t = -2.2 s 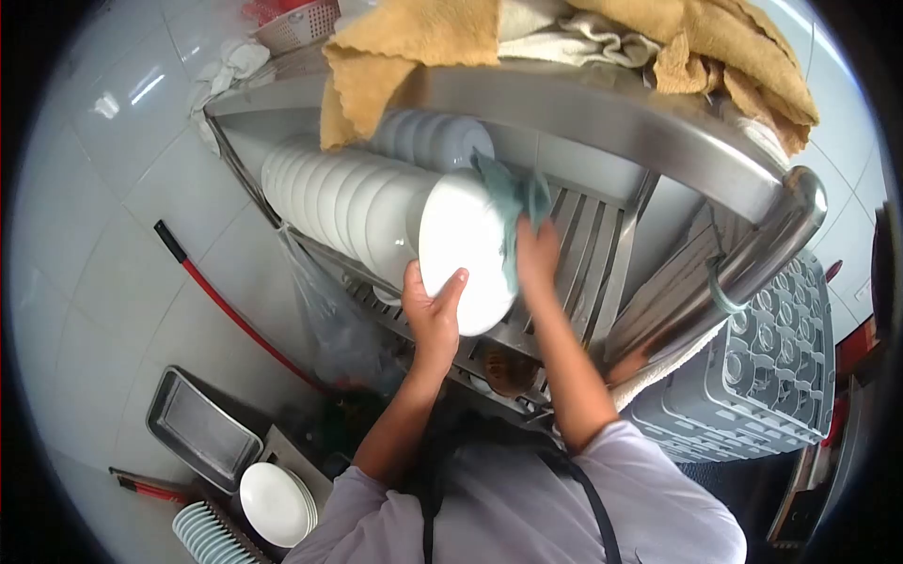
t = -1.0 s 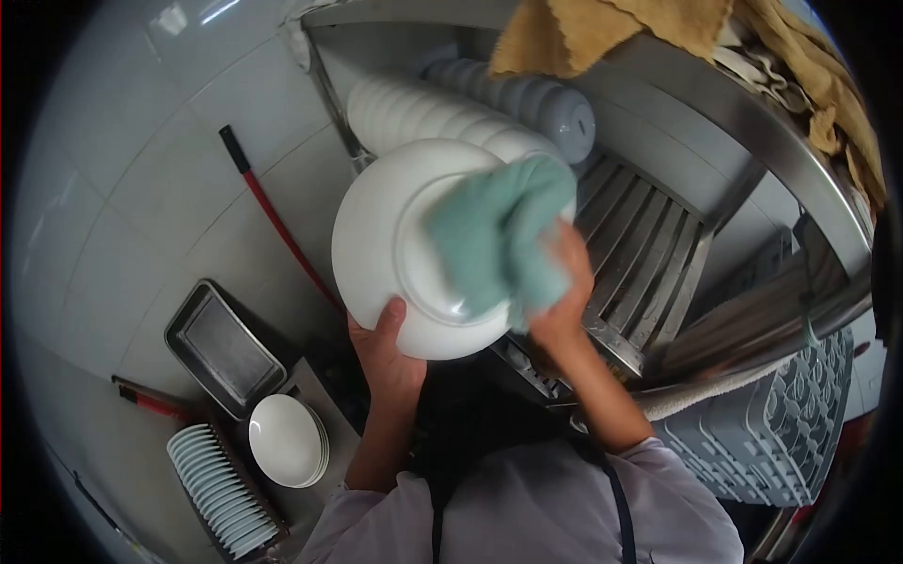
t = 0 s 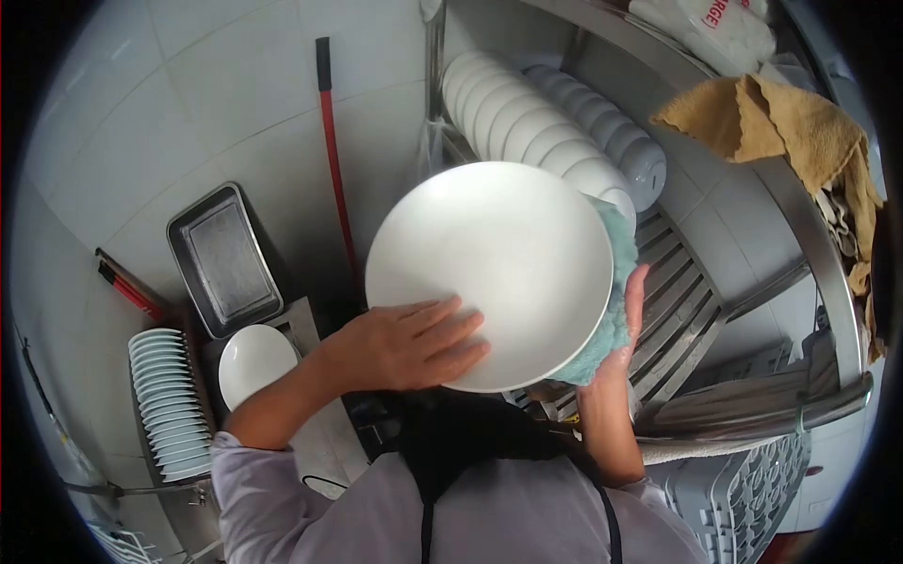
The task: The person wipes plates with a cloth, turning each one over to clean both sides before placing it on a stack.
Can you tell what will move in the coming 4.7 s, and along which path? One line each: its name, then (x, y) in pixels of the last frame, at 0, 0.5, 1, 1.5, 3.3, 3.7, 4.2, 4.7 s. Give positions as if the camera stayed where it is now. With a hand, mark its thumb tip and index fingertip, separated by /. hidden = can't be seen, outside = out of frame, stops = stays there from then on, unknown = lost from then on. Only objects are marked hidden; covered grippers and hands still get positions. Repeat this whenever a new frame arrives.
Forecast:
green cloth: (614, 296) (568, 261) (394, 250) (319, 295) (440, 354) (596, 314) (663, 342) (661, 197)
white deep plate: (490, 276) (452, 281) (411, 317) (379, 325) (260, 374) stops
white deep plate: (604, 188) (604, 188) (604, 188) (604, 188) (604, 188) (604, 188) (641, 229) (668, 223)
left hand: (453, 359)/(478, 343) (324, 298)/(353, 273) (331, 323)/(349, 306) (296, 350)/(314, 334) (245, 404)/(247, 422) (472, 291)/(474, 283) (606, 246)/(595, 229) (620, 256)/(615, 234)
right hand: (641, 265)/(588, 243) (543, 301)/(525, 283) (388, 294)/(387, 252) (341, 330)/(327, 297) (465, 380)/(464, 353) (604, 338)/(605, 301) (661, 361)/(662, 342) (670, 200)/(675, 197)

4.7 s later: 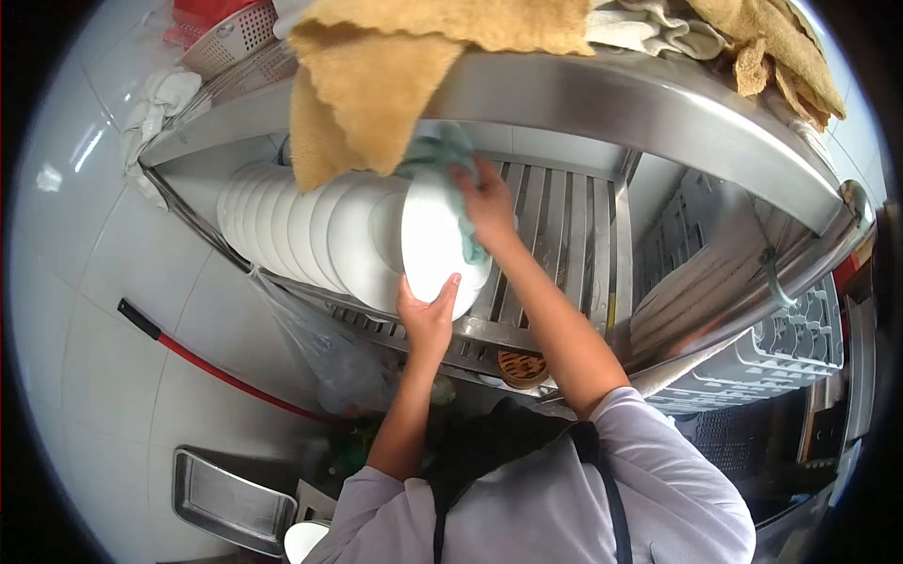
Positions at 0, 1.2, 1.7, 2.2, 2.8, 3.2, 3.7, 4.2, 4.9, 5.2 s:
green cloth: (449, 176) (422, 219) (427, 227) (438, 253) (374, 280) (346, 502) (335, 543) (359, 479) (390, 430) (435, 364)
white deep plate: (443, 243) (385, 273) (351, 286) (446, 360) (344, 513) (277, 548) outside outside (301, 561) (241, 505)
left hand: (454, 277)/(432, 261) (371, 298)/(346, 265) (370, 336)/(325, 309) (409, 403)/(365, 364) (345, 495)/(366, 461) (319, 533)/(320, 503) outside/(307, 557) outside outside (351, 447)/(357, 447)
right hand: (457, 173)/(464, 158) (412, 185)/(430, 147) (416, 195)/(421, 175) (440, 290)/(412, 296) (380, 272)/(368, 263) (392, 502)/(353, 496) (359, 533)/(330, 535) (375, 474)/(351, 465) (408, 427)/(385, 409) (469, 358)/(431, 349)

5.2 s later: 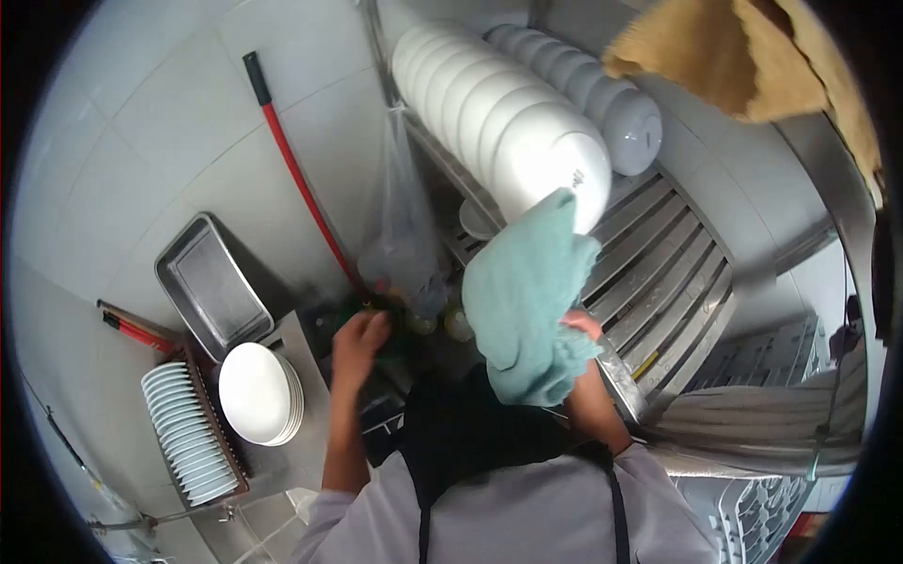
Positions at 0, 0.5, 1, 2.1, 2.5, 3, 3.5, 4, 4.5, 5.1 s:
green cloth: (528, 303) (641, 330) (548, 132) (566, 256) (673, 155) (657, 328) (640, 241) (589, 196) (462, 170) (434, 277)
white deep plate: (553, 166) (564, 170) (606, 160) (582, 149) (632, 260) (584, 244) (563, 241) (541, 238) (417, 221) (231, 334)
left hand: (381, 318)/(383, 322) (541, 217)/(541, 202) (547, 190)/(546, 168) (555, 224)/(544, 205) (539, 334)/(537, 322) (499, 228)/(509, 167) (486, 223)/(507, 222) (464, 232)/(484, 223) (375, 248)/(392, 233) (214, 376)/(227, 360)
right hand: (562, 322)/(533, 288) (672, 348)/(651, 314) (548, 159)/(576, 121) (596, 232)/(561, 211) (690, 227)/(664, 204) (647, 312)/(641, 313) (614, 252)/(647, 238) (581, 245)/(596, 204) (471, 204)/(476, 165) (453, 298)/(443, 272)

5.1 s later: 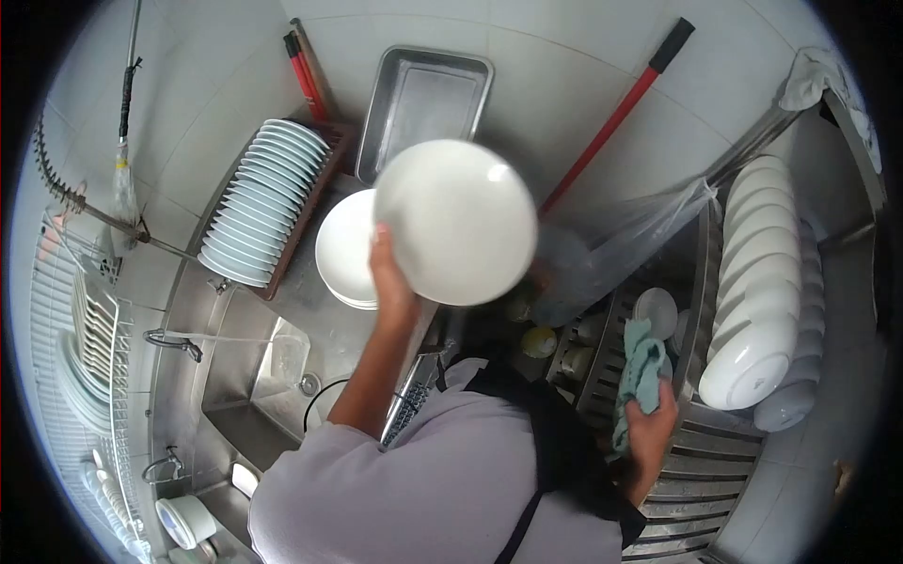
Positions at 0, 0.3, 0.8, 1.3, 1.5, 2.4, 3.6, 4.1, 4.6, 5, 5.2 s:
green cloth: (641, 374) (615, 375) (615, 375) (652, 392) (663, 392) (687, 411) (672, 455) (644, 514) (634, 516) (660, 517) (721, 536)
white deep plate: (454, 221) (360, 247) (369, 246) (425, 256) (484, 290) stops
white deep plate: (746, 364) (746, 364) (746, 364) (746, 364) (746, 364) (746, 364) (746, 364) (746, 364) (758, 370) (763, 378) (762, 392)
left hand: (380, 224)/(400, 216) (307, 263)/(319, 252) (326, 262)/(335, 274) (448, 253)/(429, 277) (641, 368)/(641, 358) (660, 391)/(673, 367) (706, 416)/(703, 408) (709, 386)/(710, 373) (737, 382)/(738, 372) (766, 391)/(769, 374) (771, 405)/(776, 383)
right hand: (635, 402)/(650, 379) (613, 401)/(623, 380) (610, 398)/(620, 374) (660, 420)/(659, 383) (685, 424)/(673, 377) (688, 433)/(696, 424) (693, 470)/(705, 444) (657, 525)/(670, 505) (637, 549)/(653, 518) (660, 560)/(683, 525) (712, 562)/(728, 528)

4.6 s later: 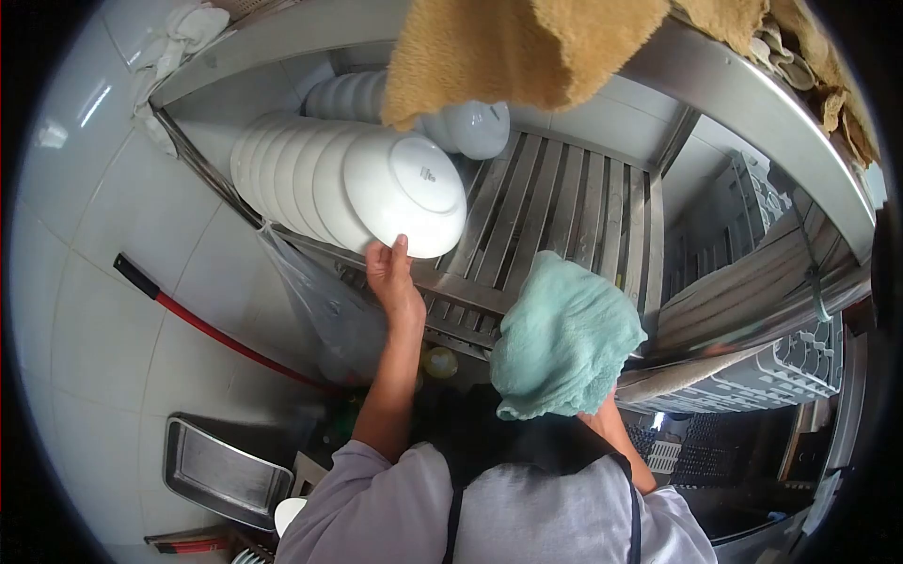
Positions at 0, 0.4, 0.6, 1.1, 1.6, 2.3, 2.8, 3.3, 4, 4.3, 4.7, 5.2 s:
green cloth: (562, 338) (561, 314) (588, 235) (454, 169) (466, 166) (444, 164) (510, 262) (446, 406) (271, 373) (336, 408) (341, 489) (348, 418)
white deep plate: (405, 193) (413, 186) (423, 189) (413, 232) (398, 237) (372, 261) (346, 258) (318, 400) (242, 452) (212, 500) (223, 551) (294, 562)
left hand: (402, 239)/(394, 236) (408, 199)/(399, 189) (417, 197)/(402, 184) (380, 262)/(370, 233) (352, 277)/(345, 243) (338, 304)/(329, 275) (297, 325)/(323, 304) (278, 388)/(288, 361) (280, 448)/(259, 420) (264, 493)/(242, 472) (269, 524)/(252, 510) outside
right hand: (608, 325)/(572, 307) (624, 298)/(580, 273) (621, 251)/(584, 216) (474, 178)/(478, 145) (469, 172)/(476, 141) (458, 171)/(454, 145) (522, 263)/(499, 220) (471, 392)/(438, 370) (298, 374)/(267, 357) (345, 397)/(317, 390) (354, 472)/(321, 473) (355, 409)/(328, 393)

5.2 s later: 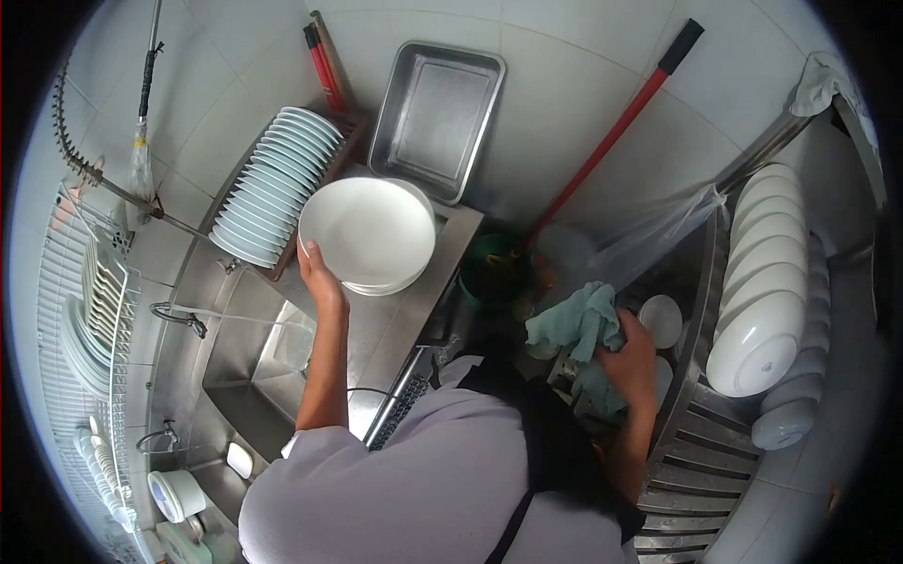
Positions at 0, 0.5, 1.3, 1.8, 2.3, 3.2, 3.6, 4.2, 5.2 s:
green cloth: (581, 331) (586, 338) (647, 414) (622, 508) (788, 395) (780, 427) (800, 421) (739, 476) (711, 452)
white deep plate: (367, 231) (374, 233) (547, 295) (547, 295) (547, 295) (547, 295) (547, 295) (547, 295) hidden
white deep plate: (756, 344) (756, 344) (756, 344) (758, 347) (788, 390) (759, 383) (737, 412) (765, 382) (758, 367)
left hand: (310, 239)/(307, 227) (326, 255)/(331, 257) (671, 313)/(673, 305) (744, 371)/(751, 353) (762, 394)/(778, 372) (769, 383)/(785, 358) (759, 418)/(780, 392) (754, 395)/(769, 357) (718, 397)/(742, 362)
right hand: (594, 343)/(610, 311) (601, 347)/(616, 319) (646, 433)/(671, 408) (615, 521)/(639, 513) (764, 408)/(801, 406) (778, 444)/(789, 436) (796, 434)/(819, 426) (755, 465)/(762, 450) (713, 433)/(716, 428)

